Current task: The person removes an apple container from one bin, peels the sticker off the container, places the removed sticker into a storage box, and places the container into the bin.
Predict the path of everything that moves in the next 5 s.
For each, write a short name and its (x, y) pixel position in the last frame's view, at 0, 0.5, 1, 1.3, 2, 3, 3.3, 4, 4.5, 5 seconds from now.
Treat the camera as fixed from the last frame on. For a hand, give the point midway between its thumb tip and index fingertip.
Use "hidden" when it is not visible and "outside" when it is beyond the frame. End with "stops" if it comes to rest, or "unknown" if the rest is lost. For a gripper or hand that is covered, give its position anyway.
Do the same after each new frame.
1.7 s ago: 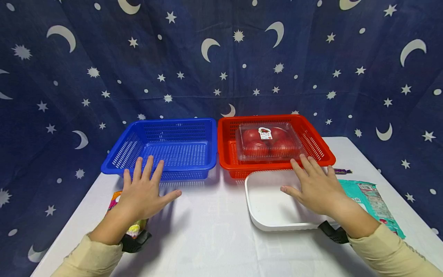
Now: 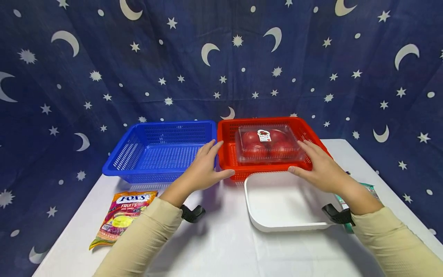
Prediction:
clear plastic container of red apples: (268, 144) (268, 144) (268, 144) (268, 144) (268, 144) (268, 143) (268, 143) (261, 141) stops
white sticker with red fruit picture: (264, 135) (264, 135) (264, 135) (264, 135) (264, 135) (265, 135) (264, 135) (254, 133) stops
left hand: (229, 156) (236, 152) (235, 157) (237, 162) (234, 171) (234, 158) stops
right hand: (296, 156) (297, 149) (291, 142) (289, 142) unknown

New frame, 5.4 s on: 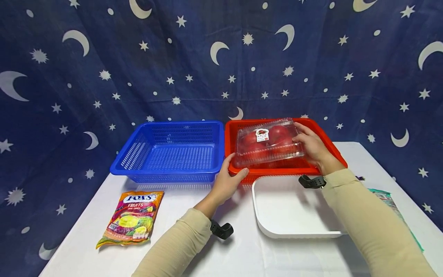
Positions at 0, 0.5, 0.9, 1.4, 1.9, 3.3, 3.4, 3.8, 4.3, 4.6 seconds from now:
clear plastic container of red apples: (269, 142) (282, 133) (286, 132) (284, 142) (271, 152) (212, 185) (210, 187) (204, 198) (199, 211) (197, 214)
white sticker with red fruit picture: (262, 135) (276, 124) (281, 122) (277, 128) (262, 141) (210, 173) (207, 174) (199, 185) (194, 198) (192, 201)
left hand: (243, 161) (242, 161) (242, 163) (242, 177) (228, 158) (176, 181) (173, 183) (164, 192) (161, 205) (160, 209)
right hand: (297, 129) (316, 122) (325, 121) (322, 129) (311, 139) (256, 184) (253, 187) (244, 196) (236, 208) (234, 211)

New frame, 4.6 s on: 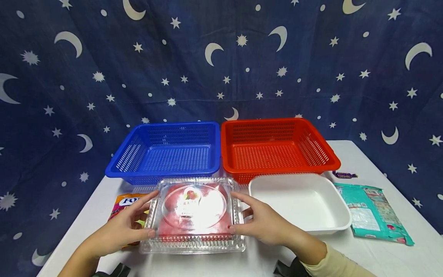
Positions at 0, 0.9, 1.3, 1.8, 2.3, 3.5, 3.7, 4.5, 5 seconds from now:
left hand: (157, 210) (155, 213) (156, 205) (170, 206) (170, 210) stops
right hand: (231, 210) (226, 211) (226, 211) (206, 207) (195, 213) (192, 211) (191, 212) (191, 212) (192, 209)

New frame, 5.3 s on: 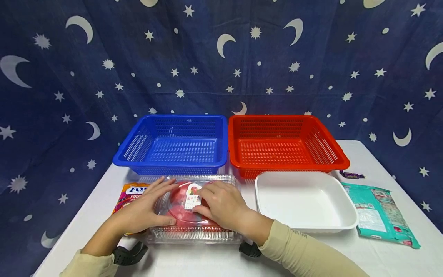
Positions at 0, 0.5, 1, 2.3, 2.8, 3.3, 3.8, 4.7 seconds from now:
right hand: (196, 203) (194, 204) (196, 200) (194, 204) (196, 207) (196, 204) (200, 202) (207, 192)

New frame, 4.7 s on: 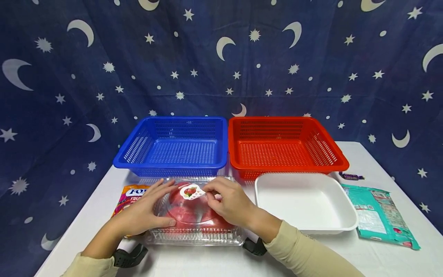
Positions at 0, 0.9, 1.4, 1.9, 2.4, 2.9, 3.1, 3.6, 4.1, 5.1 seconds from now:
white sticker with red fruit picture: (192, 192) (259, 183) (274, 183) (271, 197) stops
right hand: (207, 194) (276, 188) (290, 190) (290, 191) (288, 191) (281, 192) (276, 194) (250, 199) (230, 201) (225, 200)

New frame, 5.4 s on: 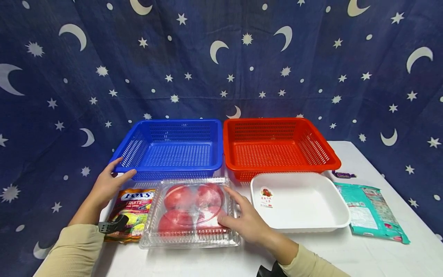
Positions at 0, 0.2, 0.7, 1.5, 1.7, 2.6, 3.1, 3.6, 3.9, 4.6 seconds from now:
clear plastic container of red apples: (192, 212) (190, 211) (184, 209) (182, 208) (182, 213) (193, 200) (203, 165) (197, 136) (188, 135) (170, 146)
right hand: (222, 202) (221, 203) (216, 204) (215, 197) (216, 199) (235, 187) (247, 159) (232, 129) (216, 127) (194, 135)

